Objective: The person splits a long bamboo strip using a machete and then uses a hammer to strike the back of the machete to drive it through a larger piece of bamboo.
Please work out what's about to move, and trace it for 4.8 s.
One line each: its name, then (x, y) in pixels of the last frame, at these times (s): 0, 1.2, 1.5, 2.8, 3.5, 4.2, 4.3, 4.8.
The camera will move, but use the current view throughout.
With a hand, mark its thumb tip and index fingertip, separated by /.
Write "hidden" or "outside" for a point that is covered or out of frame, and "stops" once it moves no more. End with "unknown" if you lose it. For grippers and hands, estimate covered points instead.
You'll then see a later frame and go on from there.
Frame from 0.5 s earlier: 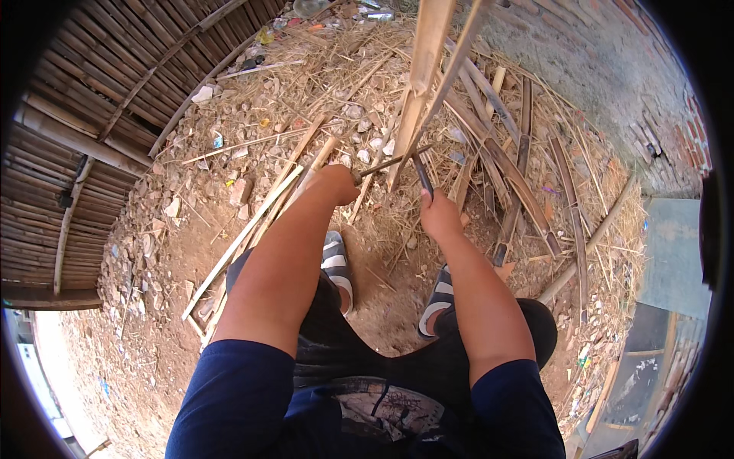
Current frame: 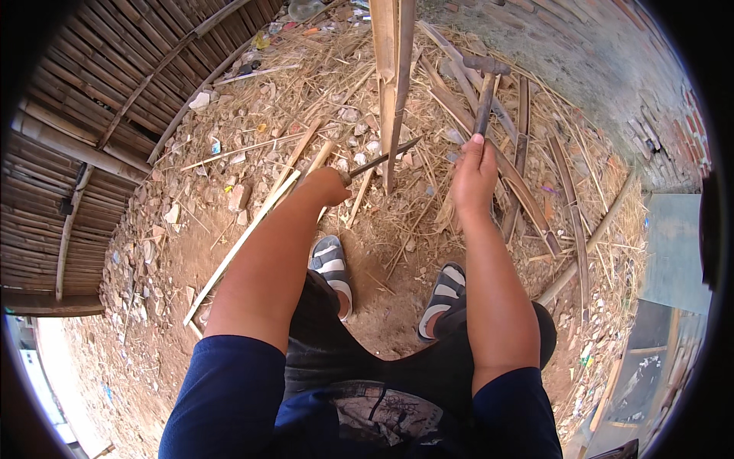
hammer with dark-wrapped handle: (485, 103) (434, 129) (483, 97) (486, 117) (473, 114) (450, 126) (415, 167) (463, 113)
long partly split bamboo pole: (392, 71) (387, 71) (394, 73) (411, 78) (395, 79) (397, 78) (395, 77) (400, 81)
left hand: (351, 194)/(338, 189) (346, 196)/(335, 188) (352, 190)/(340, 186) (355, 192)/(356, 186) (351, 193)/(352, 188) (348, 195)/(348, 194) stops
right hand: (474, 138)/(461, 154) (437, 156)/(437, 173) (468, 129)/(460, 140) (469, 145)/(461, 155) (455, 144)/(450, 158) (441, 154)/(443, 166) (418, 186)/(426, 196) (443, 141)/(443, 152)

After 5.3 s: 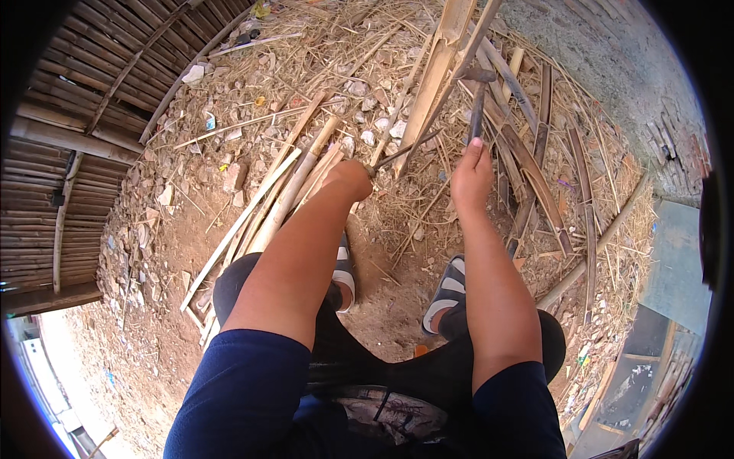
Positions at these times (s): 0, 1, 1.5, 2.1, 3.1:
hammer with dark-wrapped handle: (477, 110) (428, 151) (431, 152) (423, 155) (459, 100)
long partly split bamboo pole: (447, 60) (411, 55) (413, 56) (410, 53) (414, 58)
right hand: (472, 141)/(463, 152) (432, 175)/(436, 189) (438, 170)/(442, 185) (430, 175)/(436, 185) (454, 128)/(449, 143)

